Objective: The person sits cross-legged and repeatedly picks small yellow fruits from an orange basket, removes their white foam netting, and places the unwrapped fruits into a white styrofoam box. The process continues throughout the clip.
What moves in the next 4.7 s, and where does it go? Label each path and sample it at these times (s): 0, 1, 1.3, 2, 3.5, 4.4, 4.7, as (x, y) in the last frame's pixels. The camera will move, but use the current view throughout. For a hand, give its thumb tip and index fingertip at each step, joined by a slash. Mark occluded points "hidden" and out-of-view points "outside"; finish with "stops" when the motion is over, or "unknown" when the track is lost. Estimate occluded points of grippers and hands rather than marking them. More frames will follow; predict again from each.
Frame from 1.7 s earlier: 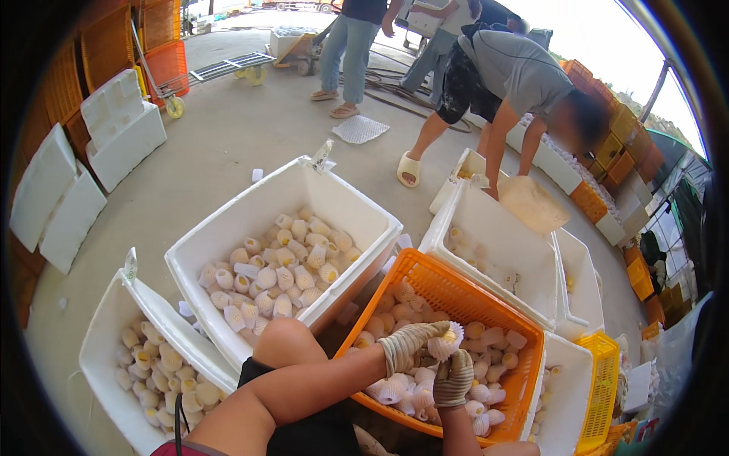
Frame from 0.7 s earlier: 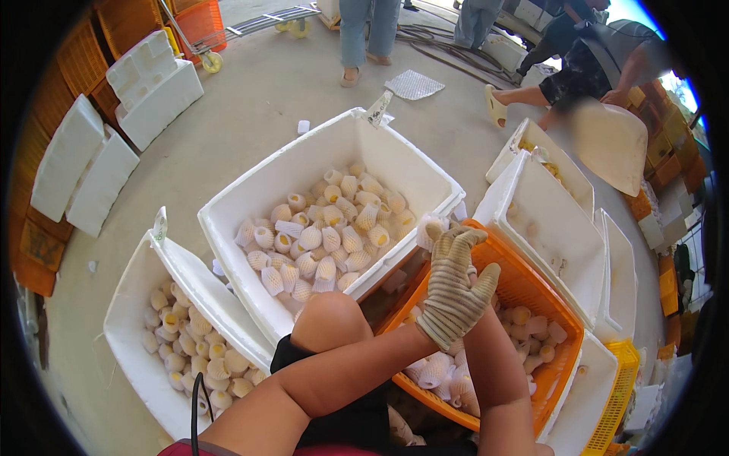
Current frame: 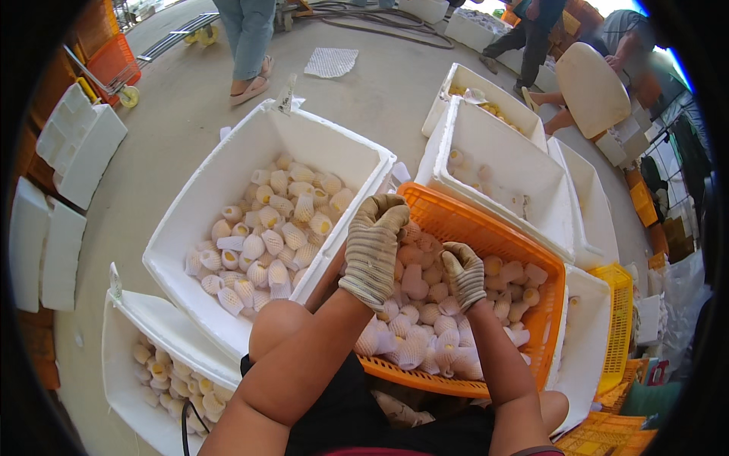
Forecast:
brown-marked yellow fruit in white foam net: hidden hidden (472, 283) (479, 340) (463, 324) (467, 334) (466, 327)
left hand: (405, 206)/(404, 199) (439, 250)/(442, 253) (447, 254)/(448, 256) (472, 350)/(475, 310) (452, 316)/(445, 331) (471, 341)/(474, 323) (467, 315)/(465, 318)
right hand: (446, 251)/(444, 244) (444, 288)/(456, 279) (469, 277)/(479, 276) (495, 328)/(472, 338) (479, 337)/(477, 318) (490, 326)/(478, 320) (470, 342)/(475, 319)

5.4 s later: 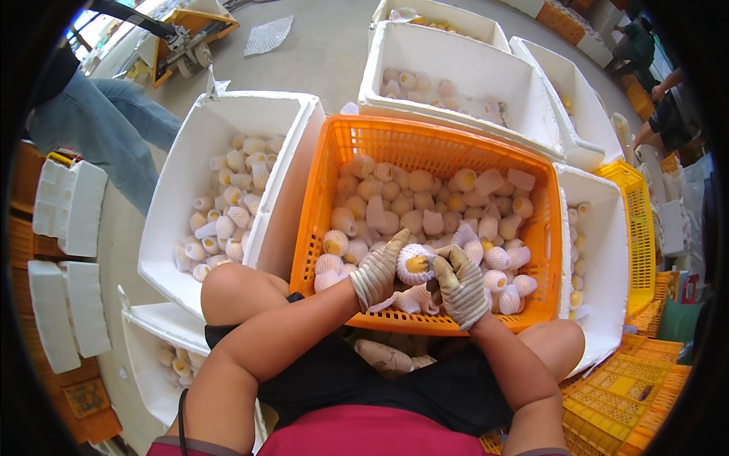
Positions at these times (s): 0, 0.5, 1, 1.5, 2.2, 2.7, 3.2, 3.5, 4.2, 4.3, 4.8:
brown-marked yellow fruit in white foam net: (415, 264) (414, 261) (440, 250) (434, 262) (261, 154) hidden hidden hidden hidden hidden hidden
yellow fruit in white foam net: hidden hidden hidden hidden hidden hidden hidden hidden (463, 254) (465, 261) (447, 256)
left hand: (405, 231)/(423, 246) (405, 227)/(425, 247) (423, 243)/(427, 245) (430, 254)/(426, 242) (322, 142)/(312, 128) (317, 145)/(327, 141) (326, 147)/(336, 145) (346, 156)/(355, 153) (377, 170)/(382, 172) (381, 176)/(385, 179) (401, 196)/(399, 198)
right hand: (435, 261)/(430, 265) (438, 257)/(434, 260) (457, 246)/(434, 241) (450, 251)/(425, 252) (323, 143)/(315, 145) (447, 213)/(449, 206) (400, 229)/(404, 207) (392, 233)/(391, 198) (480, 235)/(456, 238) (485, 242)/(460, 243) (466, 238)/(445, 238)

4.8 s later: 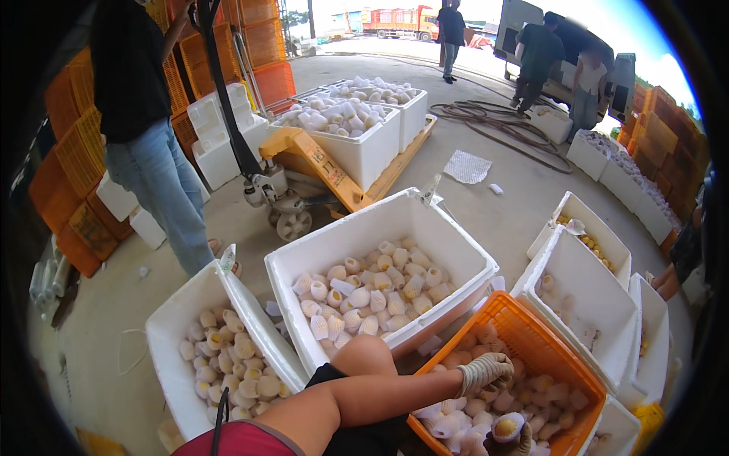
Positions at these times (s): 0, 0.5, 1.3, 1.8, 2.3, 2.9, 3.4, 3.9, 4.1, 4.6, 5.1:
left hand: (514, 372)/(511, 373) (509, 410)/(509, 406) (506, 418)/(506, 411) (503, 419)/(503, 411) (508, 417)/(511, 404) (505, 413)/(502, 410) (503, 404)/(500, 405) (509, 409)/(498, 410) (508, 407)/(497, 408) (516, 401)/(504, 408) (512, 401)/(502, 410)
right hand: (528, 420)/(513, 414) (522, 418)/(508, 413) (521, 419)/(505, 416) (519, 420)/(500, 413) (527, 414)/(508, 410) (501, 418)/(529, 400) (522, 417)/(519, 416) stops

